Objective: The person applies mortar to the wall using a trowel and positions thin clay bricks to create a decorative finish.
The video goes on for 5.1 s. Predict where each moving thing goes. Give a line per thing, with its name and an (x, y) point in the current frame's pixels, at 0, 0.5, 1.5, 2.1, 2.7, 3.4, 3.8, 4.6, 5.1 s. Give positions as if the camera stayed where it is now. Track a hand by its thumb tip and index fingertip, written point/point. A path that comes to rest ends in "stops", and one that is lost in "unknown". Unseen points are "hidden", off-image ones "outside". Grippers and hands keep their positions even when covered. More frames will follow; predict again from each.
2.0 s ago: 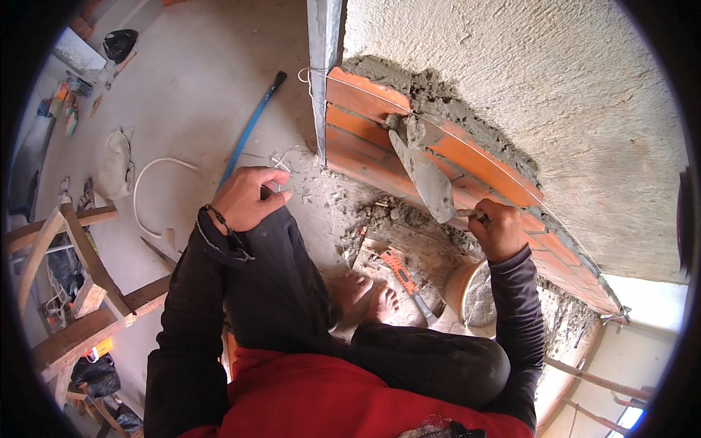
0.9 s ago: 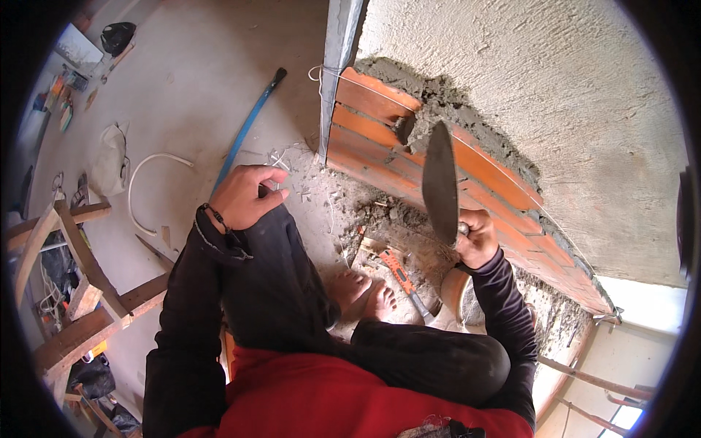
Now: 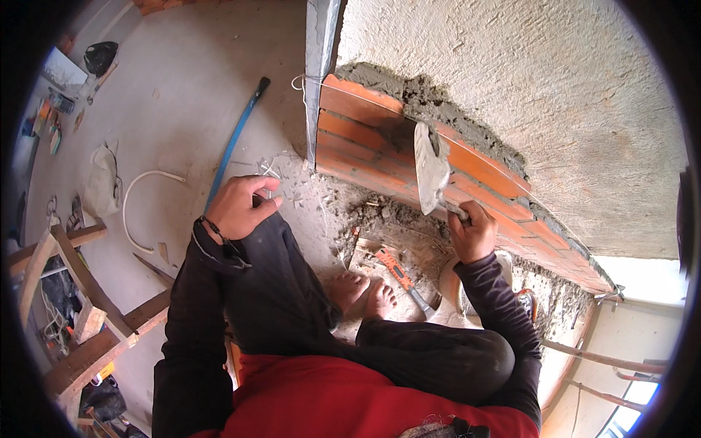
metal masonry trowel: (430, 170) (445, 275) (452, 139) (456, 129) (465, 157) (442, 175) (439, 217) (471, 178) (412, 155)
right hand: (454, 215)/(461, 211) (528, 282)/(532, 262) (526, 170)/(526, 163) (525, 159)/(530, 153) (520, 205)/(527, 203) (485, 219)/(492, 216) (498, 253)/(501, 249) (512, 222)/(517, 219) (470, 193)/(479, 191)

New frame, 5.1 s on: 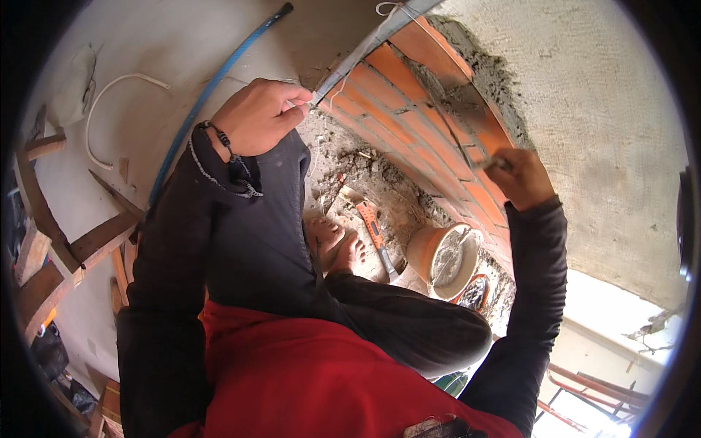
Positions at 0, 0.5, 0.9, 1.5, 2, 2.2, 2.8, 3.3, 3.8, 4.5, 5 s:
metal masonry trowel: (444, 118) (441, 115) (419, 183) (413, 116) (422, 112) (376, 108) (426, 125) (422, 133) (479, 171) (511, 328) (480, 309)
left hand: (301, 110)/(305, 98) (301, 112)/(303, 98) (300, 111)/(302, 97) (298, 109)/(300, 98) (298, 111)/(299, 100) (299, 113)/(300, 101) (296, 116)/(300, 102) (303, 117)/(305, 103) (292, 115)/(295, 101) (262, 103)/(265, 96) (262, 107)/(266, 96)
right hand: (489, 169)/(494, 170) (477, 166)/(483, 162) (481, 217)/(489, 209) (454, 160)/(459, 160) (436, 160)/(442, 154) (411, 152)/(416, 145) (443, 170)/(446, 167) (461, 182)/(469, 181) (497, 223)/(503, 220) (484, 340)/(478, 341) (468, 319)/(465, 316)

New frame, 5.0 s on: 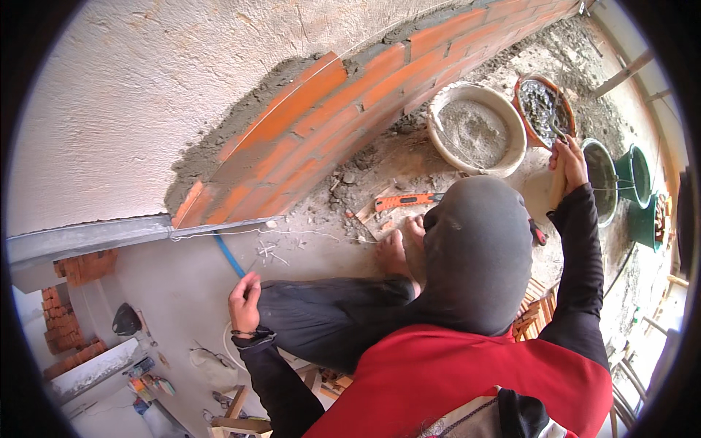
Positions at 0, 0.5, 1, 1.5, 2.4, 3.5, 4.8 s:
metal masonry trowel: (554, 115) (341, 157) (342, 136) (379, 144) (263, 120) (218, 122) (251, 187)
left hand: (256, 284)/(253, 274) (255, 289)/(253, 280) (256, 289)/(254, 282) (248, 245)/(236, 237) (264, 257)/(253, 254) (271, 250)/(261, 245) (249, 255)/(240, 250)
right hand: (557, 139)/(554, 140) (397, 182)/(397, 177) (386, 177)/(391, 171) (433, 178)/(434, 166) (343, 83)/(347, 65) (275, 73)/(276, 56) (311, 193)/(309, 175)

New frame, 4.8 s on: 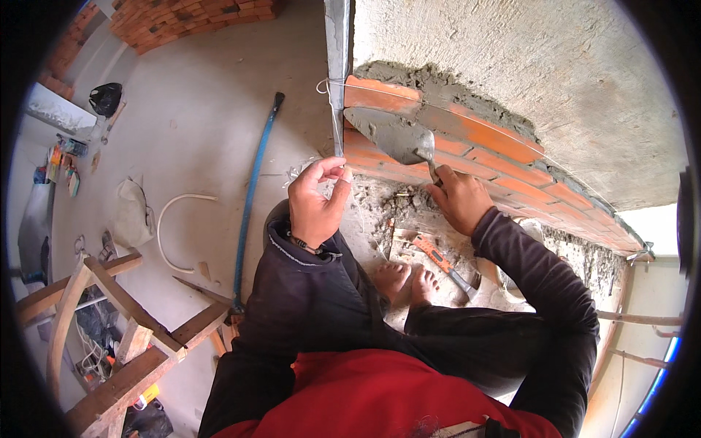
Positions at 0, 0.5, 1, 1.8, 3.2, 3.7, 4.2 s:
metal masonry trowel: (396, 136) (398, 143) (405, 142) (443, 153) (506, 206) (520, 250) (525, 269)
right hand: (434, 190)/(442, 179) (425, 200)/(434, 187) (426, 208)/(434, 199) (455, 216)/(462, 211) (529, 250)/(535, 244) (519, 295)/(521, 298) (517, 324)/(524, 318)

